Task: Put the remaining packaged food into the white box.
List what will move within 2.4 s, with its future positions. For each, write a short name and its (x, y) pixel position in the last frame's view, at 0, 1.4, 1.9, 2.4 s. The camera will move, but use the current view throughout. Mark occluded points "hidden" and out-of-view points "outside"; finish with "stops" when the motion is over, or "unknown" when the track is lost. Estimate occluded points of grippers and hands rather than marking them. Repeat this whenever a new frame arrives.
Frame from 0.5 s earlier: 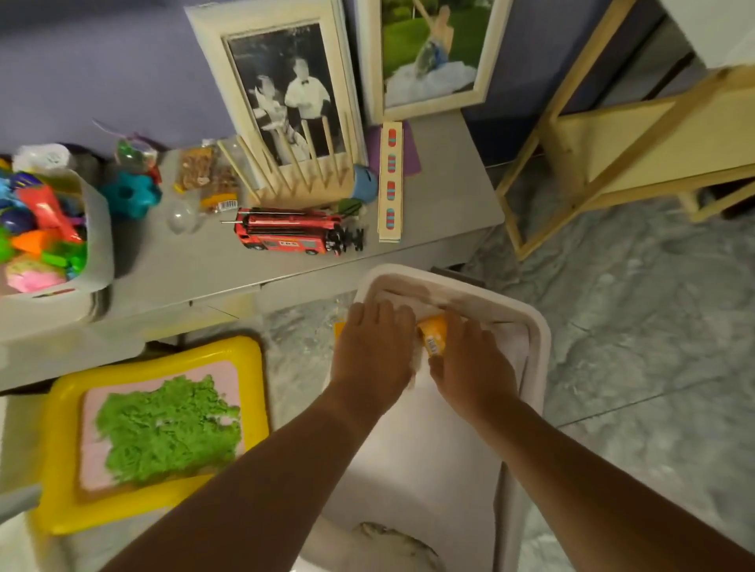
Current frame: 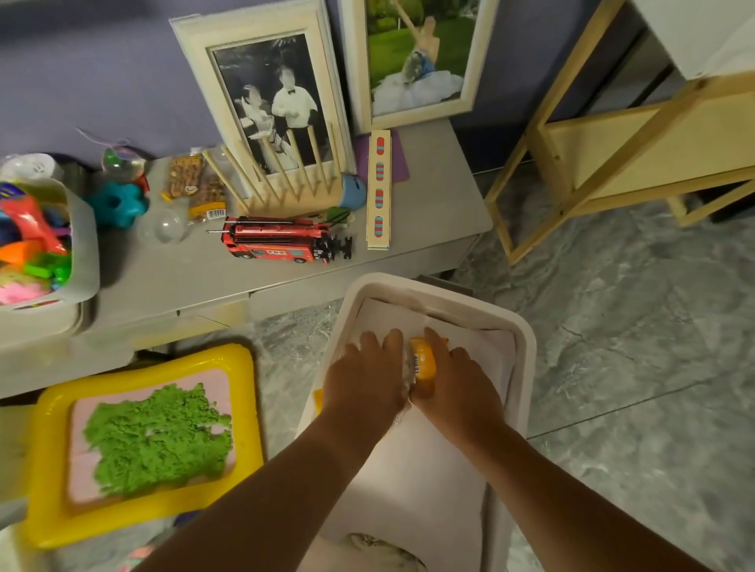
white and yellow snack packets: (368, 380) hidden hidden outside
small orange snack packet: (422, 363) hidden hidden outside

